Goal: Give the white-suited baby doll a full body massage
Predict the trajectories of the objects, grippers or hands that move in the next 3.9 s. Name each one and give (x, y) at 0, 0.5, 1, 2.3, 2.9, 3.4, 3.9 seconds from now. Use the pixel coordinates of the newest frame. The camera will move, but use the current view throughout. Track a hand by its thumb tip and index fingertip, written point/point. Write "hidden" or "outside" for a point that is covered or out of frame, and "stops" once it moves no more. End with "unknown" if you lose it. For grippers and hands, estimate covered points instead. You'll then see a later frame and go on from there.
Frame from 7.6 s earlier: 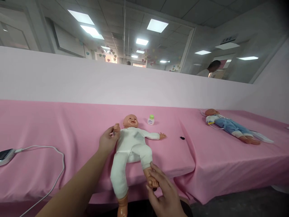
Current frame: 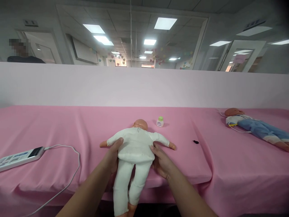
baby doll in white suit: (136, 146) (144, 146) (143, 143) stops
right hand: (150, 143)/(146, 140) (154, 143)/(154, 143) (154, 142)/(155, 142) (143, 153)/(144, 141) (146, 144)/(145, 136) (146, 143)/(144, 135) (146, 137)/(144, 130)

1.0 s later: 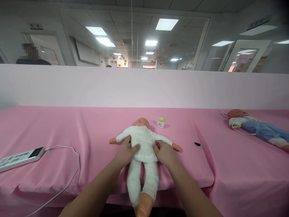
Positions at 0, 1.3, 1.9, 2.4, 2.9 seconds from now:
left hand: (138, 145)/(133, 135) (142, 152)/(141, 143) (142, 146)/(141, 138) (143, 145)/(145, 138) (144, 139)/(145, 133)
right hand: (154, 144)/(155, 144) (143, 155)/(144, 143) (145, 146)/(145, 138) (145, 145)/(144, 137) (146, 139)/(145, 131)

